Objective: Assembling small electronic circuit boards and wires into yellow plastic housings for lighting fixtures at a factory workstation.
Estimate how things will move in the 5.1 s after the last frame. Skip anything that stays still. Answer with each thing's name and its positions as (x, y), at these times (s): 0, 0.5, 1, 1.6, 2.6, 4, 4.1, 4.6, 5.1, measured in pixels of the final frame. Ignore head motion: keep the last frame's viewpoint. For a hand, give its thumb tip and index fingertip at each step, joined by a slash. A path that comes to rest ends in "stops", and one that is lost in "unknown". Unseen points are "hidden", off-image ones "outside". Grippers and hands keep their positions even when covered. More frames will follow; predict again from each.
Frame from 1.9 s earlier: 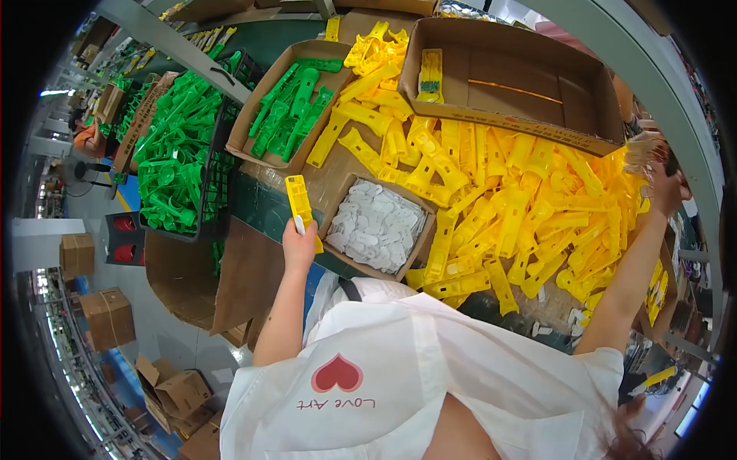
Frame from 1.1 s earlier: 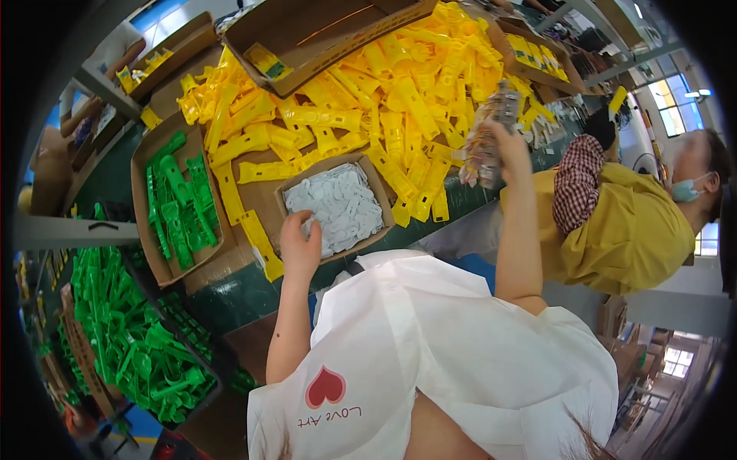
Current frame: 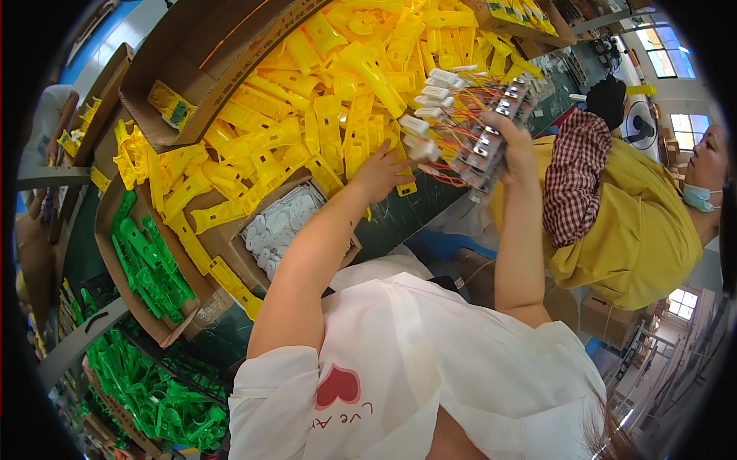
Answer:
bundle of wired circuit board strips: (489, 138) (461, 200) (385, 154) (409, 180) (388, 153) stops
green wired circuit board strip: hidden hidden hidden hidden hidden (365, 156) (354, 180) (236, 277) (225, 293)
left hand: (388, 184)/(408, 180) (345, 140)/(347, 135) (389, 174)/(369, 141) (388, 199)/(396, 178) (375, 165)/(379, 140) (323, 222)/(297, 194) (346, 227)/(319, 195) (237, 292)/(228, 281) (227, 296)/(214, 285)
right hand: (486, 115)/(483, 112) (456, 189)/(454, 179) (384, 172)/(377, 166) (449, 167)/(449, 135) (429, 104)/(436, 97) (441, 120)/(439, 113) (405, 154)/(390, 148) (253, 252)/(235, 241) (240, 274)/(242, 269)

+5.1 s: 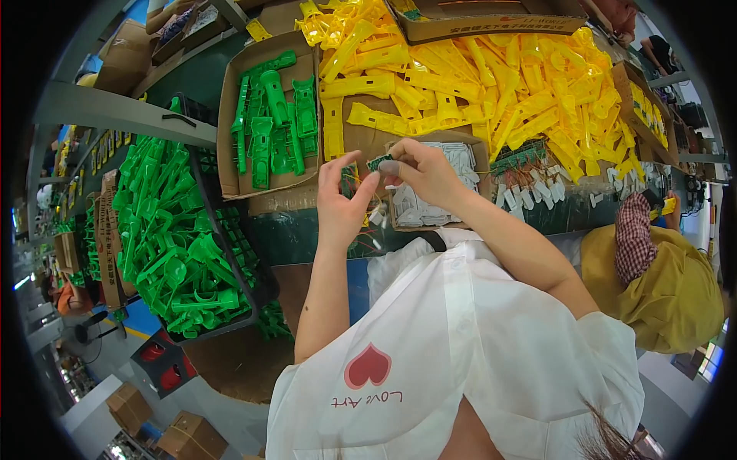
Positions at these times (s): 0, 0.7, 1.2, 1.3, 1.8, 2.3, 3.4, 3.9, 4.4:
green wired circuit board strip: (363, 172) (368, 177) (373, 195) (374, 194) (359, 190) (374, 186) (372, 172) (381, 159) (380, 157)
left hand: (370, 173)/(361, 158) (382, 184)/(360, 145) (384, 189)/(384, 169) (386, 188)/(385, 166) (379, 186)/(340, 146) (391, 199)/(359, 140) (379, 175)/(367, 131) (377, 162)/(378, 150) (378, 161)/(379, 160)
right hand: (389, 166)/(392, 164) (379, 164)/(372, 143) (385, 181)/(385, 174) (388, 176)/(387, 170) (392, 153)/(397, 149) (386, 186)/(377, 181) (383, 175)/(377, 159) (400, 154)/(396, 149) (400, 154)/(398, 149)

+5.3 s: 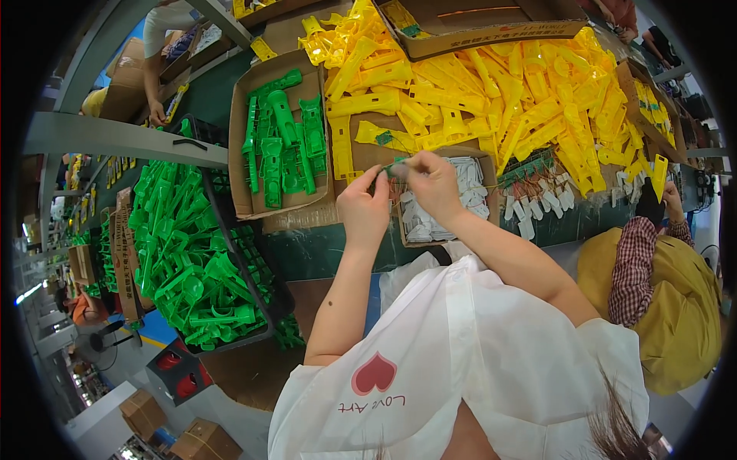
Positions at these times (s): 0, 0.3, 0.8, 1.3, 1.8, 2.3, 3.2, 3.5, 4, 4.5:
green wired circuit board strip: (388, 168) (386, 174) (387, 170) (407, 148) stops
green wired circuit board strip: hidden hidden hidden hidden (520, 184) (487, 184) (415, 182) (434, 162) (428, 167) (416, 171)
left hand: (383, 175)/(379, 169) (387, 186)/(384, 163) (378, 179)/(378, 170) (454, 175)/(447, 152) (495, 199)/(507, 171) (484, 187)/(482, 172) (421, 192)/(402, 135) (423, 172)/(425, 160) (419, 178)/(422, 160) (418, 184)/(403, 132)
right hand: (393, 172)/(401, 172) (394, 159)/(397, 144) (394, 175)/(392, 167) (531, 178)/(528, 169) (539, 195)/(539, 176) (503, 193)/(511, 197) (429, 192)/(421, 179) (451, 165)/(453, 160) (437, 174)/(444, 167) (435, 175)/(431, 157)

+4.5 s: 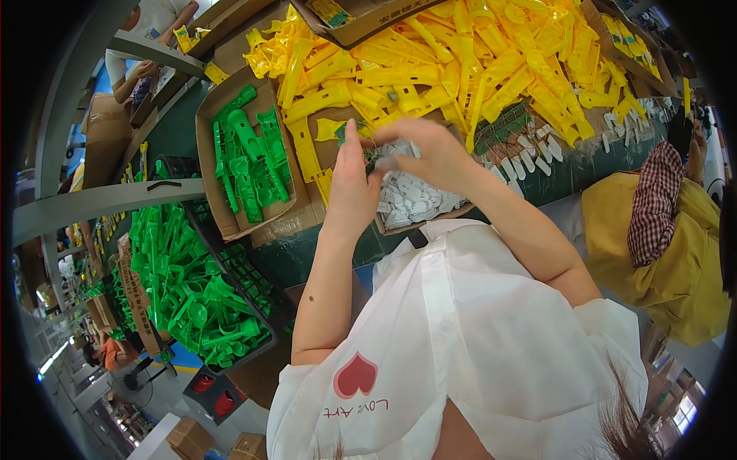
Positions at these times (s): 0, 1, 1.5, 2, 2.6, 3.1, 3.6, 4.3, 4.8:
green wired circuit board strip: (372, 159) (368, 161) (374, 155) (375, 157) (370, 166) (390, 168) (386, 182) (359, 162) hidden
left hand: (380, 170)/(350, 122) (386, 168)/(342, 124) (375, 165)/(377, 151) (372, 170)/(372, 152) (375, 172)/(361, 140) (383, 181)/(381, 164) (387, 201)/(378, 187) (353, 151)/(334, 132) (391, 150)/(382, 134)
right hand: (392, 158)/(383, 140) (398, 123)/(397, 114) (396, 153)/(391, 147) (390, 159)/(391, 151) (391, 168)/(386, 160) (406, 170)/(402, 166) (404, 183)/(401, 179) (487, 112)/(487, 109) (508, 137)/(523, 105)

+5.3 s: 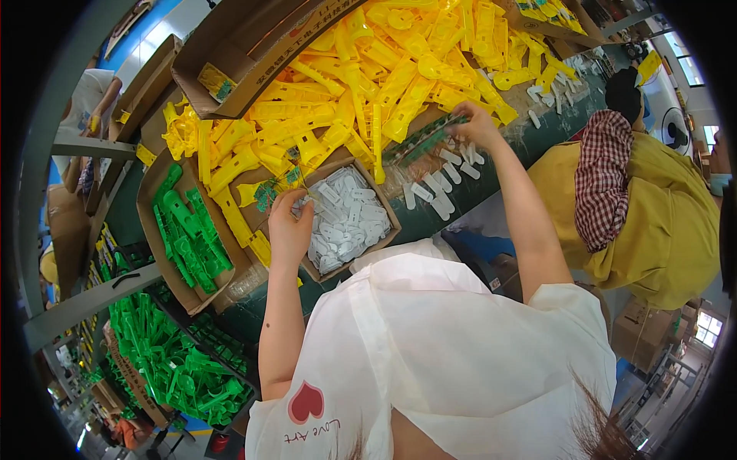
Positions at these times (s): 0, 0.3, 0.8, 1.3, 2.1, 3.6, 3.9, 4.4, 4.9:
bundle of wired circuit board strips: (423, 138) (453, 109) (464, 105) (444, 161) (465, 145) (480, 120) stops
green wired circuit board strip: hidden hidden hidden (428, 145) (411, 30) hidden hidden hidden hidden
green wired circuit board strip: hidden hidden hidden hidden hidden (382, 195) (379, 201) (375, 224) (372, 205)
left hand: (307, 204)/(301, 193) (310, 203)/(305, 192) (352, 185)/(347, 167) (429, 152)/(423, 117) (408, 2)/outside (387, 205)/(382, 189) (374, 214)/(375, 193) (379, 203)/(375, 183) (385, 206)/(365, 159)
right hand: (449, 129)/(453, 110) (478, 94)/(486, 70) (510, 67)/(523, 83) (462, 131)/(477, 124) (423, 165)/(416, 141) (406, 191)/(406, 191) (399, 187)/(396, 167) (394, 199)/(400, 193) (405, 172)/(407, 164)

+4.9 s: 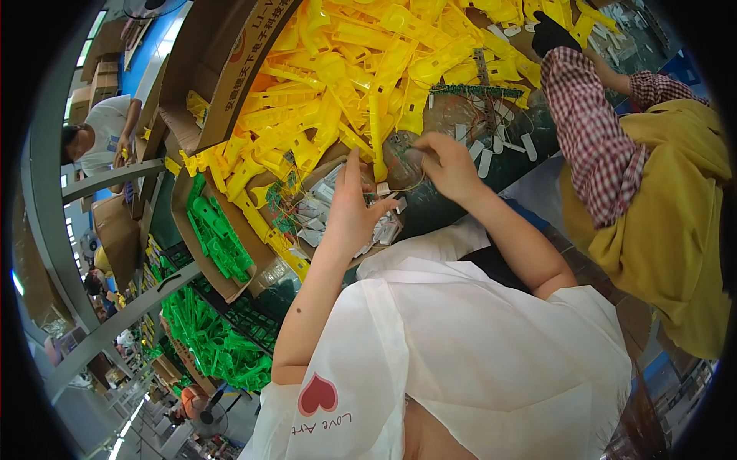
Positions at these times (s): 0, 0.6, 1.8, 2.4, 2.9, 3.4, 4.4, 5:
green wired circuit board strip: (374, 201) (399, 168) (391, 184) (393, 166) (386, 178) (387, 188) (407, 132) hidden
green wired circuit board strip: (474, 90) (474, 90) (474, 90) (474, 90) hidden hidden (467, 101) (411, 146)
left hand: (390, 200)/(361, 151) (395, 177)/(396, 159) (396, 190)/(378, 141) (384, 175)/(384, 164) (385, 188)/(384, 169) (389, 194)/(382, 176) (411, 161)/(405, 141) (407, 155)/(403, 138)
right hand: (413, 157)/(415, 147) (412, 163)/(414, 157) (401, 191)/(396, 176) (410, 168)/(411, 161) (400, 177)/(411, 171) (407, 192)/(397, 178) (514, 107)/(511, 95) (429, 148)/(433, 140)

